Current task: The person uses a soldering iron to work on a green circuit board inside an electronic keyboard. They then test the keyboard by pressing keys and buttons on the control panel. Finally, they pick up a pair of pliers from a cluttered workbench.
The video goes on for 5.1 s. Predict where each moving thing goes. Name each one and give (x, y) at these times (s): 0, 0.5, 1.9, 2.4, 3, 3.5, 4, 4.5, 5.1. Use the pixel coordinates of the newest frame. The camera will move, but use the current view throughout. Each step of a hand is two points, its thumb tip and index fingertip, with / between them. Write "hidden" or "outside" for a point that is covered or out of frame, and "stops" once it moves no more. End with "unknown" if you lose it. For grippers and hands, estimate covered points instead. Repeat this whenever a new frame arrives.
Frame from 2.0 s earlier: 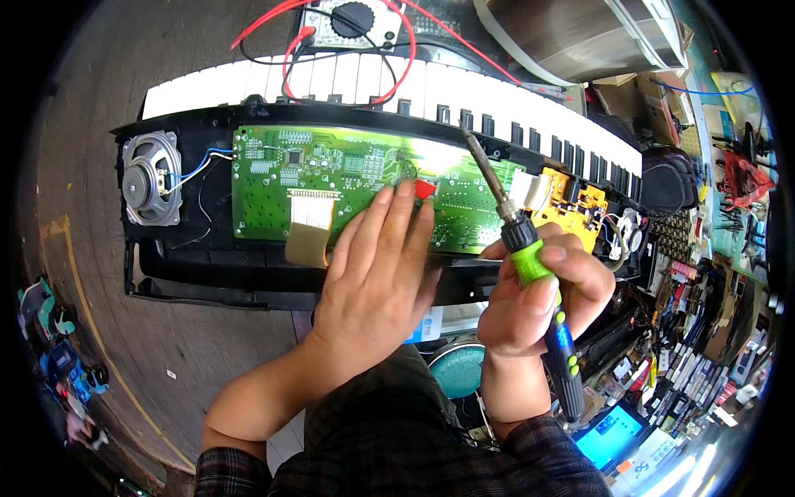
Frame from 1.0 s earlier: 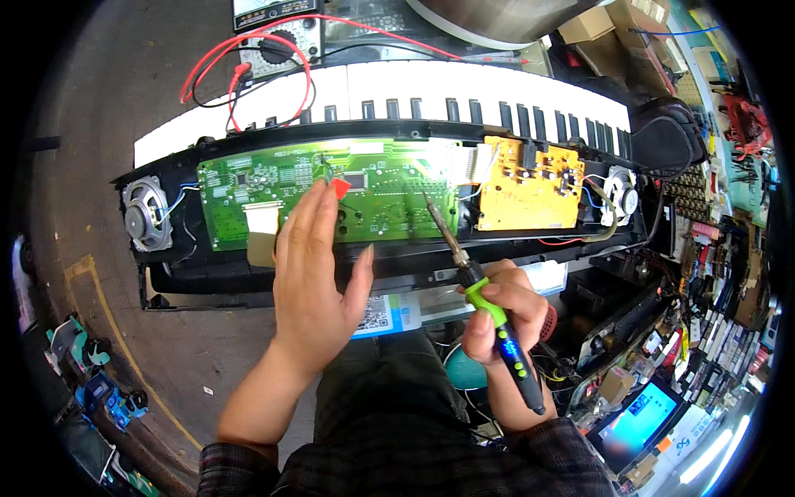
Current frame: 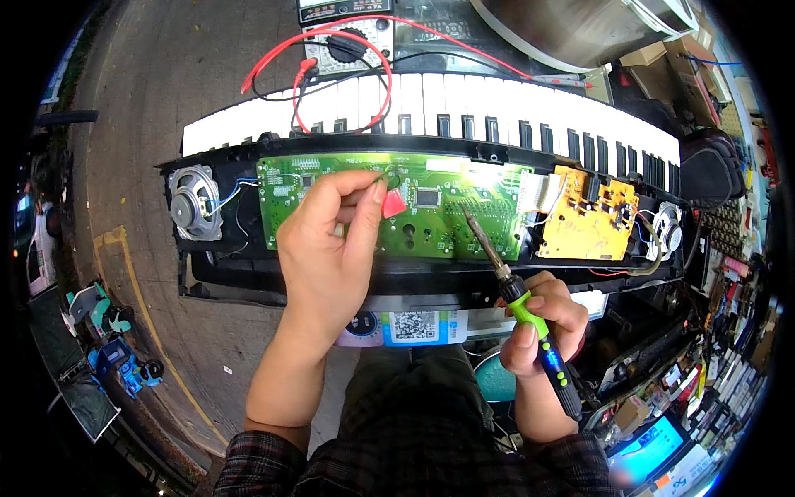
green and black soldering iron: (527, 313) (516, 303) (520, 233) (517, 226) (526, 180) (516, 150) (507, 156) stops
left hand: (380, 192)/(374, 180) (369, 180)/(365, 173) (378, 176)/(373, 173) stops
right hand: (509, 331)/(531, 301) (496, 316)/(516, 287) (539, 236)/(531, 214) (536, 221)/(525, 203) (545, 153)/(527, 159) (529, 118)/(510, 134) (514, 123)/(501, 142) stops

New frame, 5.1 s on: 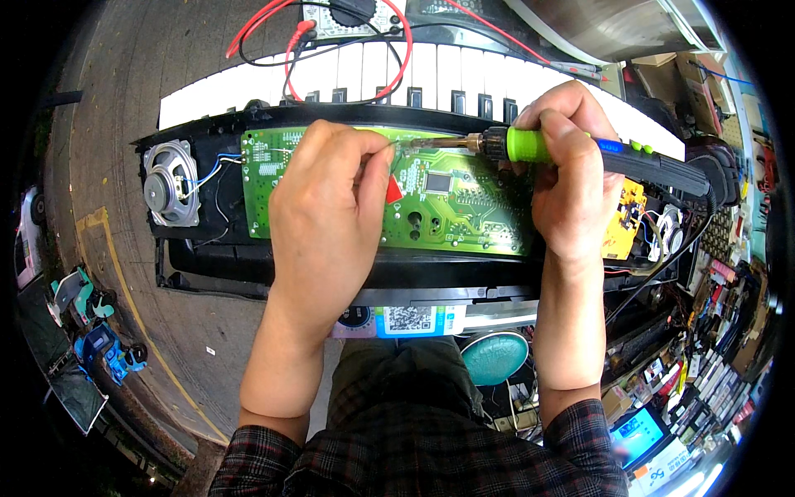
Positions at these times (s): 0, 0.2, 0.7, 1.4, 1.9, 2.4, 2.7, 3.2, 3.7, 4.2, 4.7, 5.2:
green and black soldering iron: (533, 147) (533, 147) (533, 149) (533, 150) (536, 147) (533, 149) (534, 149) (551, 143) (594, 217) (580, 276) (575, 296) (562, 271)
right hand: (547, 113)/(529, 131) (546, 115)/(528, 130) (544, 121)/(522, 128) (544, 121)/(522, 128) (548, 116)/(524, 126) (546, 120)/(522, 127) (545, 120)/(522, 127) (571, 116)/(540, 118) (625, 207)/(600, 186) (613, 270)/(587, 253) (603, 290)/(581, 274) (595, 274)/(572, 247)

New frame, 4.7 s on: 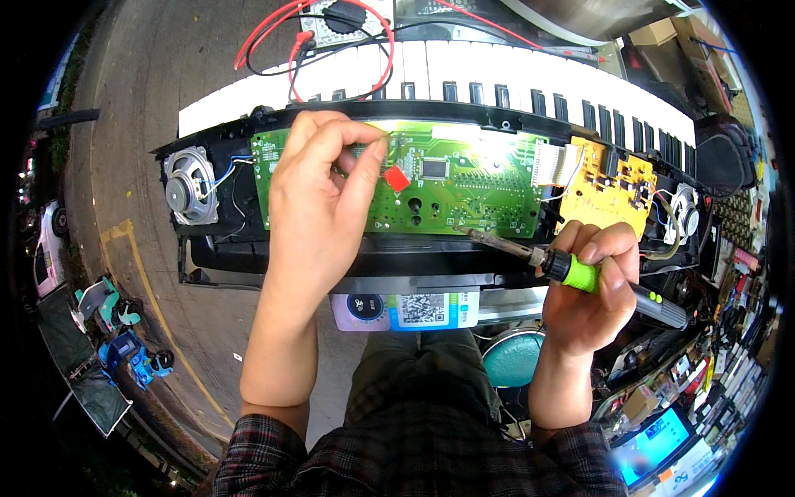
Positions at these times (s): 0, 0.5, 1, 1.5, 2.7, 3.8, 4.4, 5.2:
green and black soldering iron: (581, 276) (563, 248) (541, 135) (540, 126) (540, 127) (556, 122) (640, 221) (623, 271)
left hand: (379, 150)/(374, 139) (379, 151)/(371, 141) (381, 144)/(377, 139) (380, 146)/(377, 143) (380, 148)/(377, 142) (381, 151)/(373, 138) (469, 229)/(455, 168) (266, 167)/(263, 148)
right hand: (610, 267)/(587, 253) (597, 248)/(573, 223) (561, 105)/(531, 115) (560, 91)/(529, 108) (555, 96)/(527, 109) (590, 91)/(553, 96) (687, 219)/(650, 203) (664, 270)/(634, 252)

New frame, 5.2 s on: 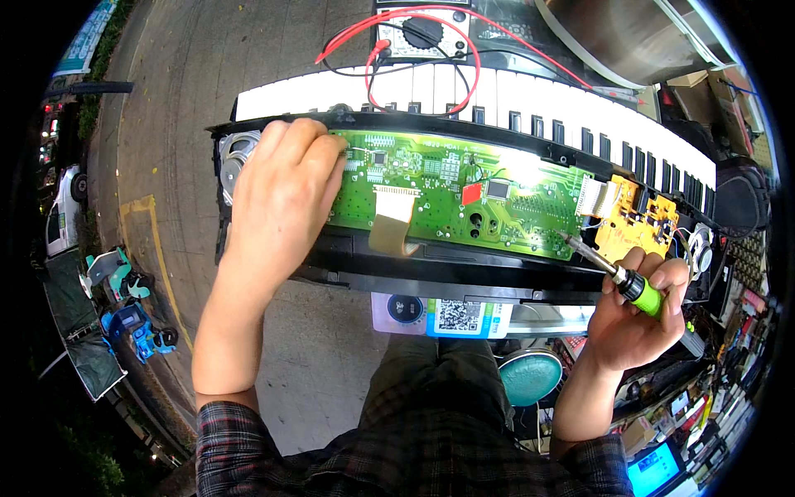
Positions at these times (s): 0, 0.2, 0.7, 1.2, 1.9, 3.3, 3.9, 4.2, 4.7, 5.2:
green and black soldering iron: (645, 296) (638, 305) (565, 374) (457, 360) (439, 292) (434, 275) stops
short piece of silver solder wire: (356, 149) (352, 159) (361, 241) (376, 342) (434, 120) (444, 132) (444, 132) (444, 126) (447, 134) (447, 134)
left hand: (335, 163)/(336, 144) (331, 157)/(334, 143) (375, 348)/(371, 336) (385, 352)/(391, 343) (428, 133)/(429, 123) (428, 136)/(433, 126) (429, 137)/(434, 128) (429, 133)/(434, 124) (432, 139)/(438, 130) (433, 140)/(436, 130)
right hand: (679, 297)/(655, 280) (672, 307)/(648, 288) (519, 413)/(564, 348) (423, 355)/(424, 348) (422, 282)/(441, 263) (419, 267)/(437, 244) (419, 267)/(438, 242) (415, 270)/(434, 247) (419, 266)/(437, 244) (420, 266)/(439, 241)

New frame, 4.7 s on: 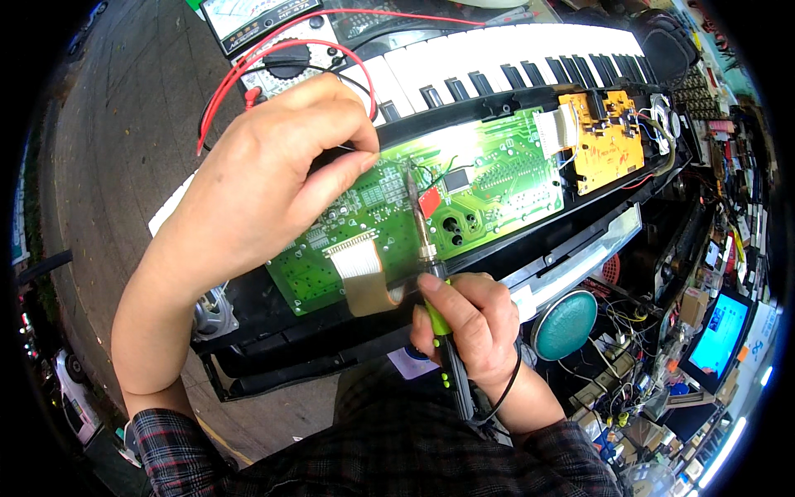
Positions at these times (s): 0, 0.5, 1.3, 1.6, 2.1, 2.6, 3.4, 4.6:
green and black soldering iron: (436, 306) (435, 304) (439, 306) (438, 304) (436, 305) (435, 304) (439, 340) (513, 364)
short piece of silver solder wire: (365, 153) (365, 153) (366, 149) (372, 153) (374, 154) (374, 154) (291, 79) hidden
left hand: (353, 167)/(353, 154) (354, 168)/(352, 155) (349, 162)/(351, 151) (354, 167)/(351, 155) (355, 168)/(352, 156) (353, 167)/(350, 155) (296, 91)/(286, 84) (389, 195)/(438, 168)
right hand: (414, 303)/(421, 275) (415, 302)/(421, 272) (422, 305)/(430, 277) (419, 302)/(424, 273) (418, 301)/(423, 271) (418, 300)/(423, 272) (414, 334)/(420, 318) (480, 379)/(508, 351)

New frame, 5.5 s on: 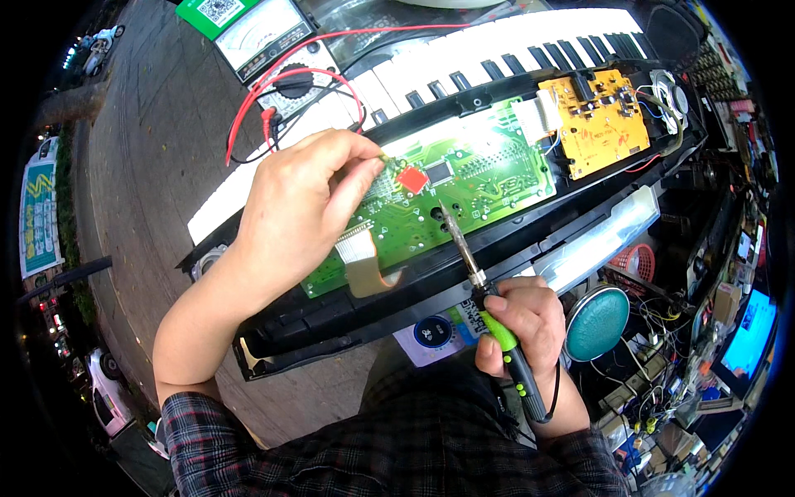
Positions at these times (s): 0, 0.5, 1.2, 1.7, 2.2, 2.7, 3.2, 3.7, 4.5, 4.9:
green and black soldering iron: (497, 326) (475, 315) (474, 318) (473, 317) (454, 290) (454, 284) (448, 278) (443, 275) stops
small red component with green wires: (412, 179) (427, 157) (427, 159) (415, 161) stops
left hand: (366, 166)/(368, 156) (383, 142)/(370, 147) (387, 143)/(380, 147) (386, 147)/(382, 150) stops
right hand: (469, 333)/(486, 301) (454, 335)/(467, 289) (454, 336)/(469, 288) (454, 329)/(467, 287) (440, 296)/(443, 258) (438, 284)/(443, 247) (431, 275)/(436, 243) (426, 273)/(429, 240) stops

